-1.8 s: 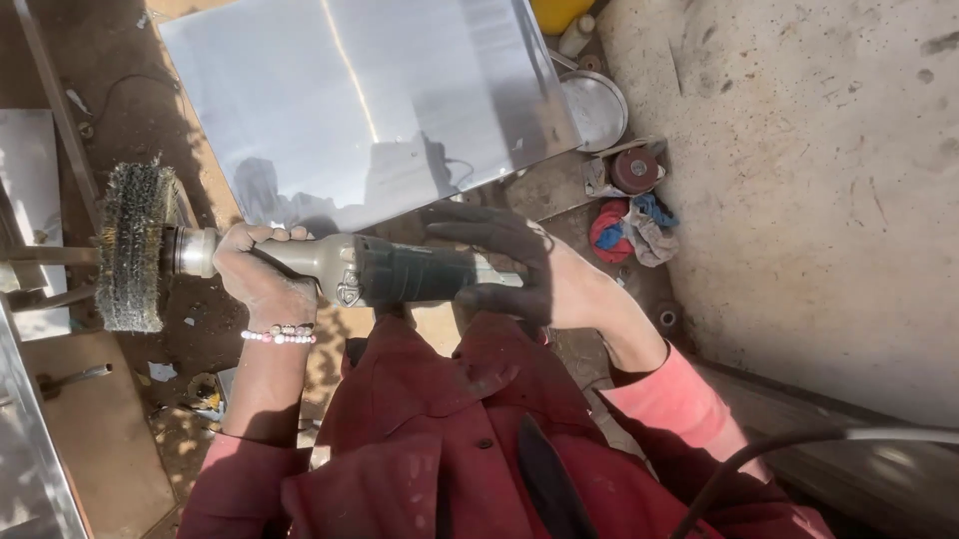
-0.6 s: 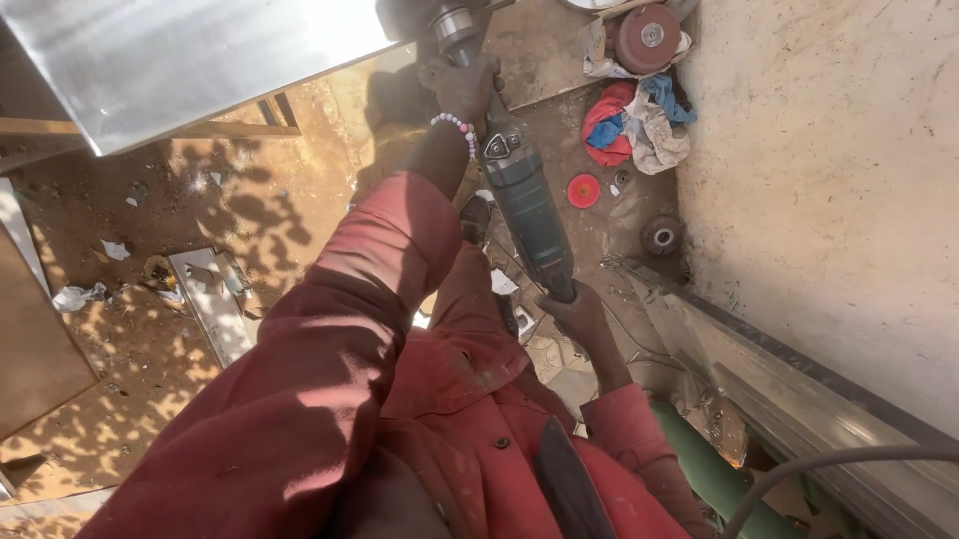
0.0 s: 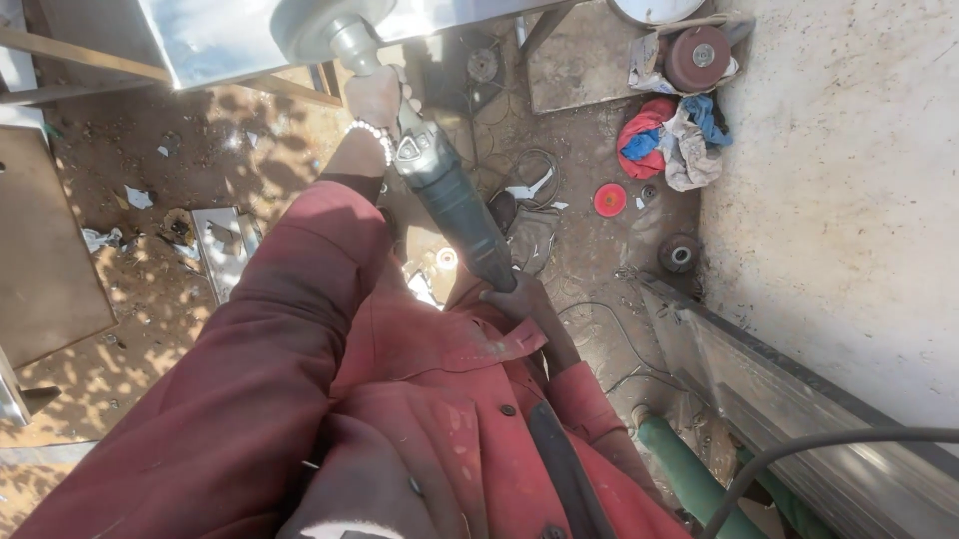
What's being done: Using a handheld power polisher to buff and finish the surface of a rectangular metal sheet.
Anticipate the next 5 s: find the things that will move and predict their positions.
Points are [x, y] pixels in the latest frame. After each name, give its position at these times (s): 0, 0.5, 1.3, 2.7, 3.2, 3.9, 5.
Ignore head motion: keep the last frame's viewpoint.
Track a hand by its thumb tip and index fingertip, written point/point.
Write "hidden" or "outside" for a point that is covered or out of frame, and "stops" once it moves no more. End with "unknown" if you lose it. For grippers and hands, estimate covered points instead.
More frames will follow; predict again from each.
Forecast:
green handheld power polisher with buffing wheel: [420, 154] [603, 141] [313, 178] [545, 148] [628, 127] [362, 165] [593, 110]
left hand: [397, 81]/[404, 80] [607, 68]/[606, 69] [271, 114]/[268, 120] [553, 72]/[557, 73] [631, 45]/[627, 49] [323, 95]/[328, 94] [602, 22]/[605, 28]
right hand: [485, 296]/[499, 287] [585, 299]/[602, 310] [420, 289]/[428, 270] [586, 288]/[596, 284] [629, 283]/[642, 289] [442, 292]/[449, 283] [587, 272]/[600, 281]

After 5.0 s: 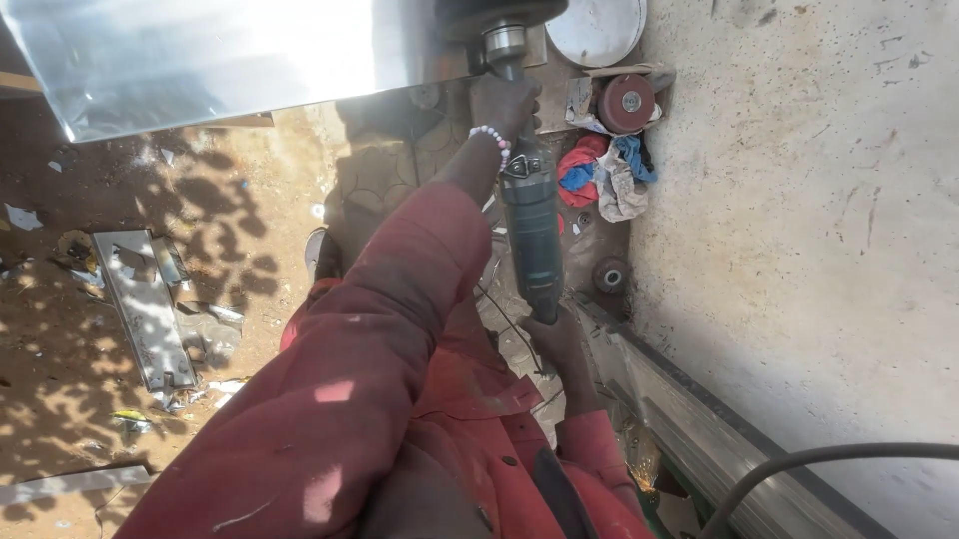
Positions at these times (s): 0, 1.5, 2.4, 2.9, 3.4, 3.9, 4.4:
green handheld power polisher with buffing wheel: [524, 171] [472, 179] [283, 181] [544, 153] [452, 173] [199, 208] [432, 204]
left hand: [532, 91]/[535, 98] [460, 98]/[448, 100] [230, 112]/[231, 105] [552, 59]/[548, 75] [437, 109]/[438, 107] [140, 146]/[133, 148] [408, 128]/[414, 129]
right hand: [520, 320]/[532, 329] [509, 320]/[524, 322] [394, 312]/[399, 298] [539, 306]/[552, 313] [499, 316]/[511, 314] [344, 317]/[352, 304] [484, 335]/[499, 325]

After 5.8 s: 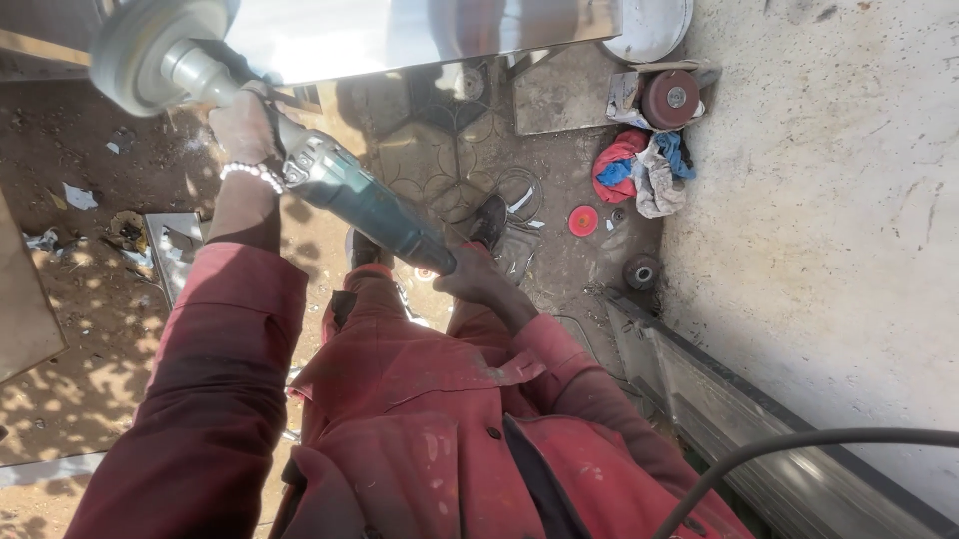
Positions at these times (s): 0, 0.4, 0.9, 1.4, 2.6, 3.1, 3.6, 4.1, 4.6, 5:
green handheld power polisher with buffing wheel: [313, 166] [540, 147] [578, 144] [323, 156] [614, 117] [412, 133] [266, 137] [525, 116] [544, 113] [532, 121]
left hand: [271, 89]/[257, 94] [535, 68]/[504, 40] [589, 58]/[561, 59] [288, 76]/[281, 81] [628, 31]/[618, 40] [388, 49]/[381, 36] [221, 62]/[219, 63] [523, 32]/[523, 39] [538, 31]/[532, 38] [508, 46]/[513, 15]
right hand: [442, 287]/[440, 267] [560, 291]/[569, 290] [583, 290]/[597, 295] [431, 287]/[436, 269] [593, 273]/[609, 281] [481, 278]/[487, 262] [390, 269]/[399, 250] [549, 273]/[561, 275] [579, 267]/[583, 264] [576, 271]/[585, 270]

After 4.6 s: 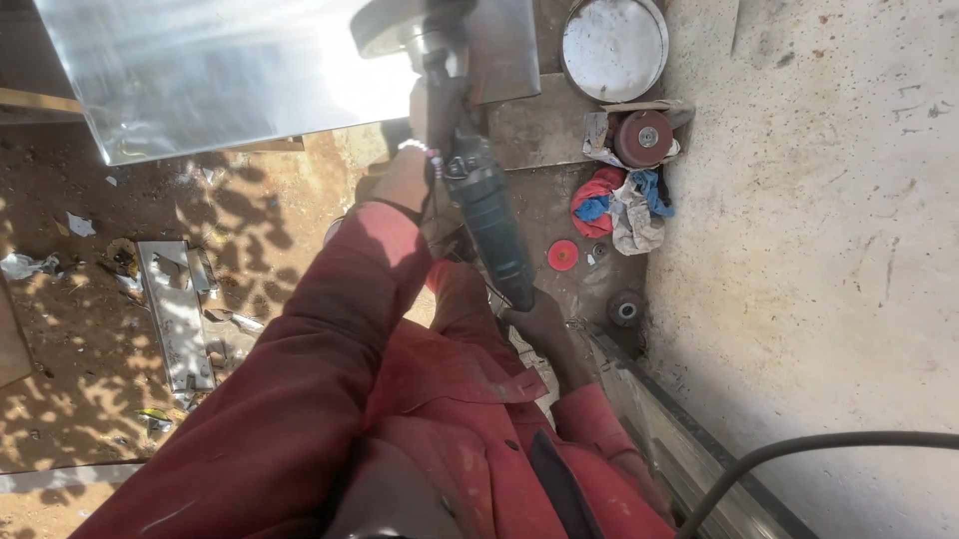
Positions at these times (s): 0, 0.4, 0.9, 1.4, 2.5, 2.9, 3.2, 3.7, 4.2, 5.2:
green handheld power polisher with buffing wheel: [469, 166] [465, 171] [480, 164] [259, 179] [458, 143] [540, 130] [474, 132] [285, 153] [185, 157] [518, 124]
left hand: [460, 90]/[457, 96] [446, 99]/[448, 72] [475, 84]/[465, 86] [222, 107]/[218, 102] [449, 60]/[442, 61] [540, 45]/[541, 52] [460, 51]/[457, 54] [242, 76]/[241, 75] [142, 89]/[142, 94] [514, 38]/[505, 46]
right hand: [508, 315]/[516, 312] [507, 319]/[519, 317] [504, 313]/[519, 318] [373, 306]/[379, 292] [502, 303]/[519, 299] [550, 296]/[565, 304] [515, 290]/[533, 292] [391, 284]/[400, 260] [318, 278]/[329, 264] [523, 288]/[541, 294]

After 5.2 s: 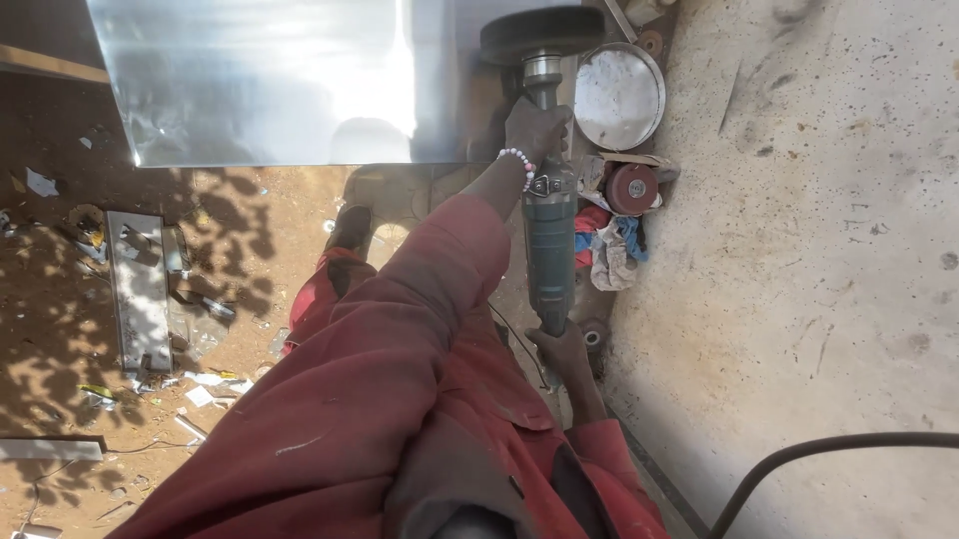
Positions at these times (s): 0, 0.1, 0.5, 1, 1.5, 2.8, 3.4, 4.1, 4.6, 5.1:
green handheld power polisher with buffing wheel: [548, 186] [522, 181] [346, 159] [230, 146] [510, 169] [211, 120] [526, 153] [334, 129] [250, 104] [532, 132]
left hand: [561, 113]/[548, 113] [531, 110]/[519, 108] [325, 77]/[321, 78] [193, 67]/[188, 64] [517, 96]/[518, 104] [159, 48]/[145, 58] [533, 75]/[527, 74] [304, 43]/[300, 39] [199, 27]/[193, 29] [537, 52]/[532, 54]
right hand: [527, 330]/[543, 337] [517, 330]/[530, 331] [422, 303]/[432, 296] [351, 289]/[361, 275] [508, 319]/[522, 322] [355, 250]/[358, 232] [525, 303]/[544, 309] [432, 264]/[434, 255] [386, 235]/[392, 226] [535, 285]/[551, 279]

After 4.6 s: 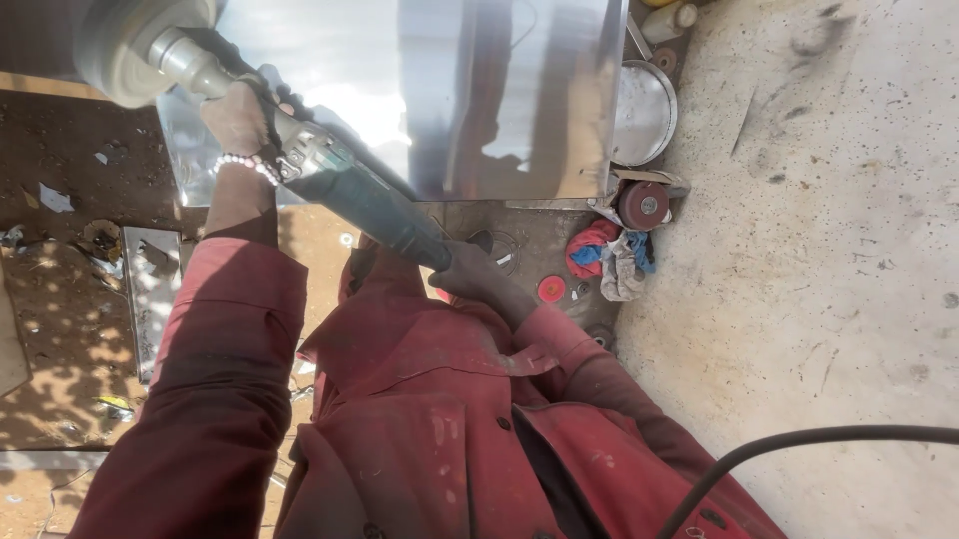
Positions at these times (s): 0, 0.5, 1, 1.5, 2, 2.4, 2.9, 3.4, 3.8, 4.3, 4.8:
green handheld power polisher with buffing wheel: [310, 160] [576, 182] [529, 176] [245, 146] [374, 169] [586, 172] [472, 169] [220, 141] [434, 162] [605, 165] [361, 146]
left hand: [262, 88]/[254, 87] [586, 111]/[579, 110] [535, 102]/[516, 93] [184, 93]/[180, 94] [351, 97]/[338, 98] [598, 110]/[598, 106] [468, 94]/[460, 88] [175, 72]/[171, 88] [421, 91]/[417, 85] [614, 99]/[606, 99] [343, 68]/[342, 63]
right hand: [437, 279]/[439, 268] [574, 322]/[587, 315] [542, 318]/[558, 321] [387, 266]/[397, 259] [462, 305]/[467, 285] [568, 321]/[584, 330] [511, 312]/[522, 311] [381, 273]/[383, 259] [499, 308]/[506, 300] [570, 317]/[583, 322] [440, 297]/[445, 287]

